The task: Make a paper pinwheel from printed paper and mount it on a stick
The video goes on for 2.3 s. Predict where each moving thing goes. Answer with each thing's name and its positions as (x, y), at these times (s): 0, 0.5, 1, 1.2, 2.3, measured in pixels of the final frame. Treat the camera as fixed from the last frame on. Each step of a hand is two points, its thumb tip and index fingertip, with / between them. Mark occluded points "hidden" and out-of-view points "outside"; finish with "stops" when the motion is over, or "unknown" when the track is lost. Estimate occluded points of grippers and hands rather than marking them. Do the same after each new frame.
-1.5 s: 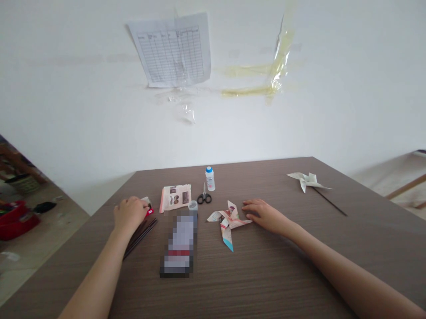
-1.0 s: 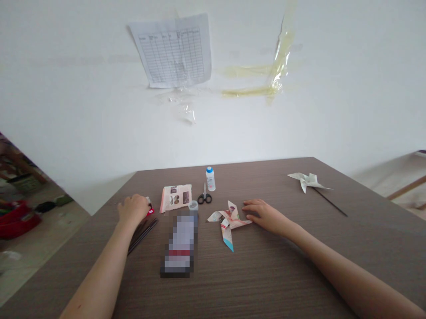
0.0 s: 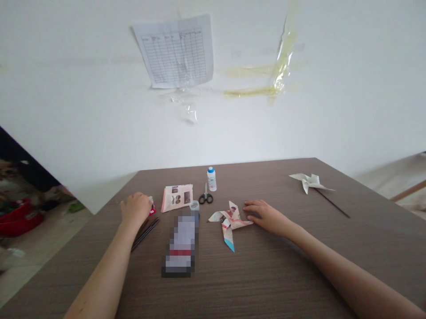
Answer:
small metal thumbtack: hidden hidden (208, 199) (230, 208) (236, 212)
left hand: (150, 201)/(150, 205) (151, 199)/(157, 202) (208, 201)/(208, 204) (229, 207)/(229, 211) (233, 210)/(236, 217)
right hand: (245, 218)/(240, 213) (246, 216)/(240, 213) (243, 210)/(238, 212) (241, 215)/(235, 216) (236, 216)/(236, 218)

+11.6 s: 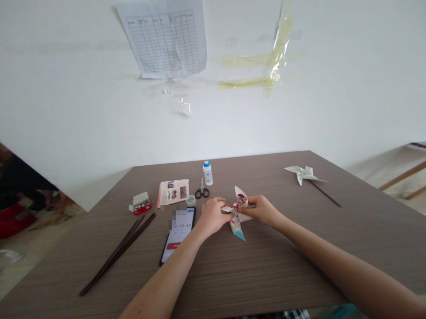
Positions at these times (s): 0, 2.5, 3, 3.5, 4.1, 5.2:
left hand: (234, 216)/(232, 212) (224, 209)/(222, 216) (211, 206)/(215, 208) (209, 209)/(209, 213) (208, 207)/(213, 205) (143, 223)/(150, 227)

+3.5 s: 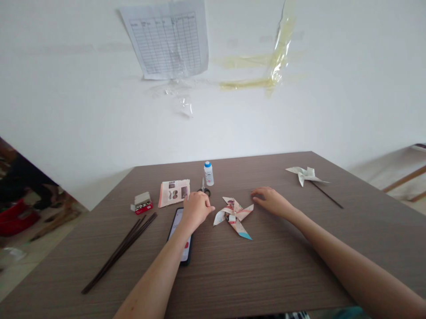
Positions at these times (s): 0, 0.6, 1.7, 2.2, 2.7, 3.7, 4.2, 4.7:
thin dark brown stick: hidden hidden hidden hidden hidden (136, 234) (182, 232) (207, 233)
left hand: (210, 208)/(210, 213) (208, 206)/(214, 205) (144, 222)/(151, 226) (145, 219)/(150, 224) (146, 219)/(150, 223) (150, 216)/(154, 222) (194, 209)/(197, 214) (217, 211)/(218, 211)

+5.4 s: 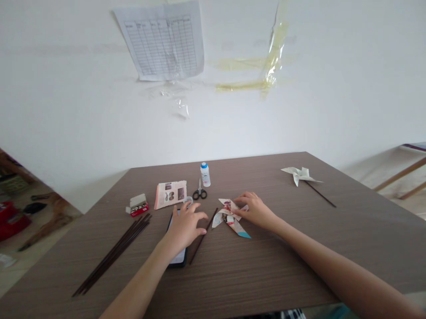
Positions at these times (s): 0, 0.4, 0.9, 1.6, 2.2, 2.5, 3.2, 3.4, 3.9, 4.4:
printed paper pinwheel with blue tip: (231, 215) (232, 215) (240, 217) (241, 216) (236, 220) (235, 220) (235, 219) stops
thin dark brown stick: (204, 236) (204, 236) (206, 236) (211, 231) (215, 230) stops
left hand: (200, 231)/(208, 222) (202, 231)/(210, 222) (203, 233)/(213, 224) (205, 232)/(217, 224) (211, 231)/(223, 227) stops
right hand: (232, 210)/(231, 205) (230, 214)/(232, 209) (240, 214)/(240, 211) (242, 213)/(238, 213) (234, 219)/(237, 219) (234, 217)/(235, 217) (234, 218)/(233, 217) (234, 218)/(234, 217) (233, 215)/(231, 215) (235, 213)/(231, 213)

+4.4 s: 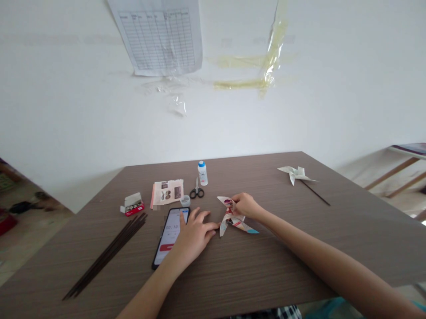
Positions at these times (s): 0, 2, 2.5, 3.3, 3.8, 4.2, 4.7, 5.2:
printed paper pinwheel with blue tip: (232, 215) hidden (230, 216) (230, 216) (230, 216) (232, 217) (230, 216) (238, 206)
left hand: (210, 231)/(221, 228) (208, 231)/(216, 220) (207, 231)/(211, 217) (208, 230)/(212, 218) (208, 230)/(213, 218) (210, 229)/(213, 216) (210, 229)/(213, 217) (206, 228)/(212, 222)

